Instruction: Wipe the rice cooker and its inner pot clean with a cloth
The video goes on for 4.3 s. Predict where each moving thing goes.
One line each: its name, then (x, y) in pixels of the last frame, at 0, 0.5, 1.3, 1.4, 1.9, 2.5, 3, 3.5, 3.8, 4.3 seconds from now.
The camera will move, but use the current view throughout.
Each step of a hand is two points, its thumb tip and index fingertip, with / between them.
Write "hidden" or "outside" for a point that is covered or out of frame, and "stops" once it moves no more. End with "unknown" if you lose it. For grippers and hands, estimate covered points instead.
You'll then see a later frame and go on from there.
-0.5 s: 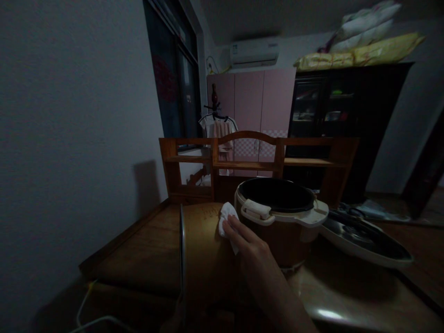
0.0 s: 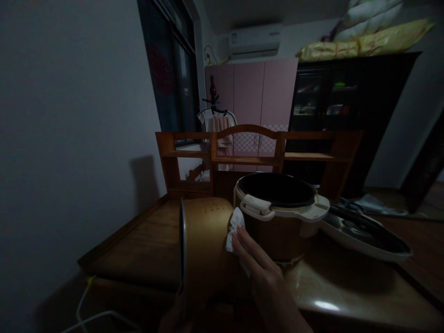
white cloth: (235, 229) (237, 246) (250, 275) (254, 270) (244, 257) (244, 264) (245, 267) stops
right hand: (260, 268)/(234, 239) (252, 290)/(235, 262) (264, 302)/(250, 265) (268, 300)/(253, 259) (260, 285)/(242, 251) (259, 293)/(243, 259) (261, 298)/(242, 262) (260, 302)/(243, 262) (260, 304)/(242, 264) (260, 304)/(243, 267)

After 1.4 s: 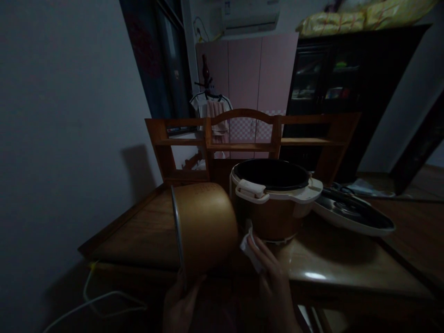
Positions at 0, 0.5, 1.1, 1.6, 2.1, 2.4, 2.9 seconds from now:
white cloth: (249, 249) (239, 238) (240, 244) (241, 246) stops
right hand: (262, 273)/(249, 239) (254, 261)/(238, 232) (254, 267)/(238, 239) (256, 272)/(238, 242) (255, 275)/(238, 242) (255, 277)/(238, 244) (254, 277)/(239, 246)

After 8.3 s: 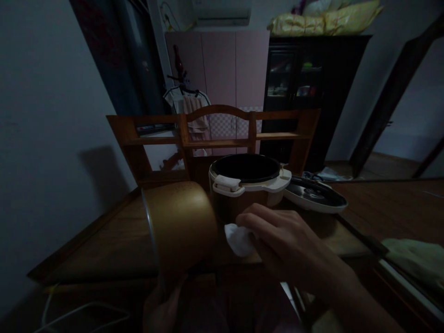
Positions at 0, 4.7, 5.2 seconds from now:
white cloth: (239, 239) (171, 193) (173, 192)
right hand: (256, 234)/(240, 236) (191, 209)/(168, 195) (194, 209)/(169, 194)

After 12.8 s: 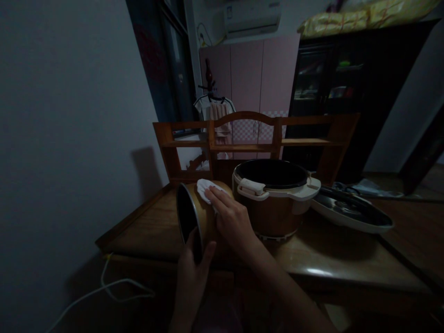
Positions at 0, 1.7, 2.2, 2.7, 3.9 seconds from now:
white cloth: (207, 191) hidden hidden (179, 213) (201, 184)

